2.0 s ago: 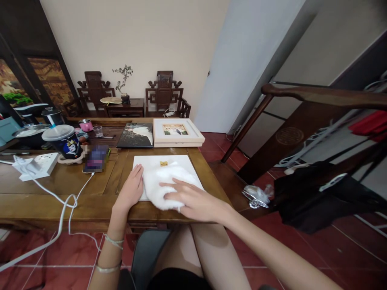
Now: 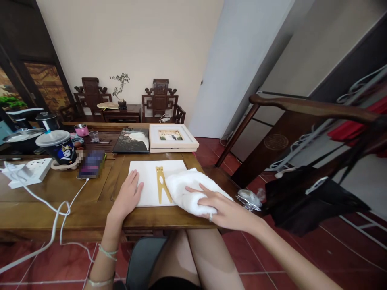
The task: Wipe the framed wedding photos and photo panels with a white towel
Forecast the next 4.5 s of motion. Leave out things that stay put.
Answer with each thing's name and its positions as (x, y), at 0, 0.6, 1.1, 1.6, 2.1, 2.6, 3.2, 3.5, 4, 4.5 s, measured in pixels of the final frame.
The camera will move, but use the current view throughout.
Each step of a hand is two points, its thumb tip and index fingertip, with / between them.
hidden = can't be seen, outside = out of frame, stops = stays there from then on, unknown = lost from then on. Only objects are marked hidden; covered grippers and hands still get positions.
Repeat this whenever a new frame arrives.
white towel: (195, 192) (185, 175) (183, 171) (193, 193) (180, 162) (191, 191) (180, 163) (190, 191) (180, 163) (191, 189)
right hand: (204, 212)/(202, 218) (183, 189)/(181, 190) (181, 182)/(182, 186) (202, 212)/(196, 216) (174, 166)/(177, 170) (196, 208)/(194, 213) (188, 176)/(172, 173) (211, 214)/(188, 214) (188, 172)/(173, 171) (209, 208)/(188, 208)

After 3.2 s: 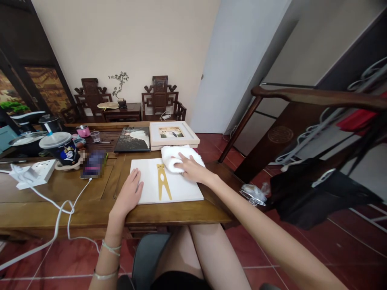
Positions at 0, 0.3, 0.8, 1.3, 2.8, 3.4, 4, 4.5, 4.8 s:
white towel: (181, 160) (191, 187) (181, 160) (192, 185) (169, 164) (172, 184) (157, 185) (168, 165) (143, 159)
left hand: (143, 183)/(143, 172) (143, 183)/(142, 173) (143, 182)/(142, 172) (143, 182)/(142, 172) (141, 182)/(143, 172) (141, 182)/(143, 172) (132, 171)/(136, 164) (141, 180)/(142, 173) (141, 179)/(143, 172)
right hand: (189, 173)/(173, 170) (213, 210)/(190, 210) (189, 168)/(174, 168) (210, 203)/(189, 205) (170, 177)/(155, 173) (184, 201)/(163, 200) (156, 206)/(144, 203) (165, 175)/(156, 176) (134, 170)/(133, 166)

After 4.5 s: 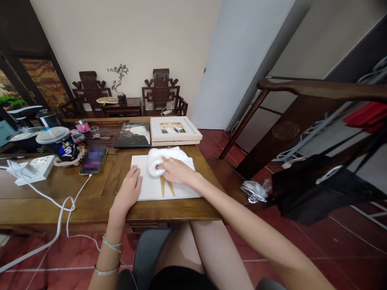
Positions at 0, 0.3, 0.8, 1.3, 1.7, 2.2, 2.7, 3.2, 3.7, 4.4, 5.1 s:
white towel: (169, 161) (144, 155) (189, 158) (192, 171) (183, 153) (203, 195) (183, 153) (202, 192) (178, 153) (181, 164) (173, 193)
right hand: (166, 171)/(157, 172) (134, 166)/(133, 162) (195, 170)/(181, 170) (206, 184)/(188, 184) (188, 160)/(174, 160) (229, 217)/(204, 221) (186, 163)/(172, 163) (222, 209)/(200, 216) (182, 163)/(169, 163) (186, 173)/(169, 173) (191, 211)/(166, 216)

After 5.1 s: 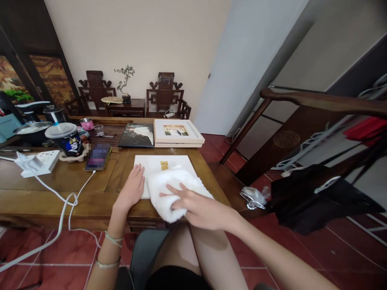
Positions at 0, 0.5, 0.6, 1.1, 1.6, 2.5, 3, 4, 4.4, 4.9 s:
white towel: (175, 193) (170, 170) (172, 183) (171, 178) (161, 190) (172, 156) (203, 194) (196, 186) (186, 157) (199, 194)
right hand: (193, 211)/(168, 214) (172, 187)/(156, 183) (176, 203)/(159, 199) (176, 193)/(159, 189) (160, 213)/(148, 211) (168, 160)/(160, 159) (222, 215)/(201, 216) (219, 207)/(202, 210) (188, 165)/(176, 166) (221, 214)/(202, 217)

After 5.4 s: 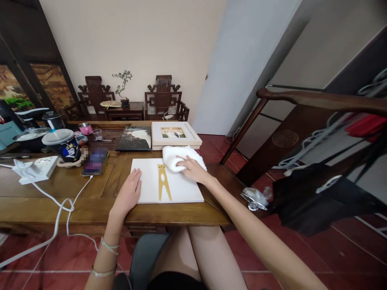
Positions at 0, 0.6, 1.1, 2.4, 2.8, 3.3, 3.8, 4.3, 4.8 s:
white towel: (182, 160) (190, 177) (188, 178) (188, 178) (180, 156) (198, 200) (181, 160) (184, 193) (170, 159)
right hand: (187, 171)/(174, 171) (205, 194)/(190, 196) (199, 195)/(183, 195) (203, 189)/(185, 190) (183, 160)/(172, 160) (223, 221)/(201, 227) (182, 170)/(169, 167) (199, 218)/(176, 216) (170, 171)/(158, 167)

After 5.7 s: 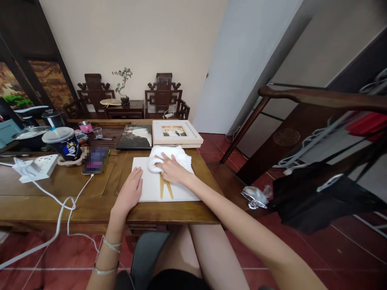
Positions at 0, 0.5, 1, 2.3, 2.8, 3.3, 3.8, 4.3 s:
white towel: (169, 160) (172, 191) (163, 162) (166, 190) (149, 158) (185, 159) (191, 178) (183, 161)
right hand: (167, 173)/(155, 168) (178, 216)/(161, 211) (159, 177)/(150, 172) (167, 214)/(156, 208) (144, 165)/(138, 166) (186, 169)/(175, 168) (204, 191)/(191, 192) (188, 168)/(177, 168)

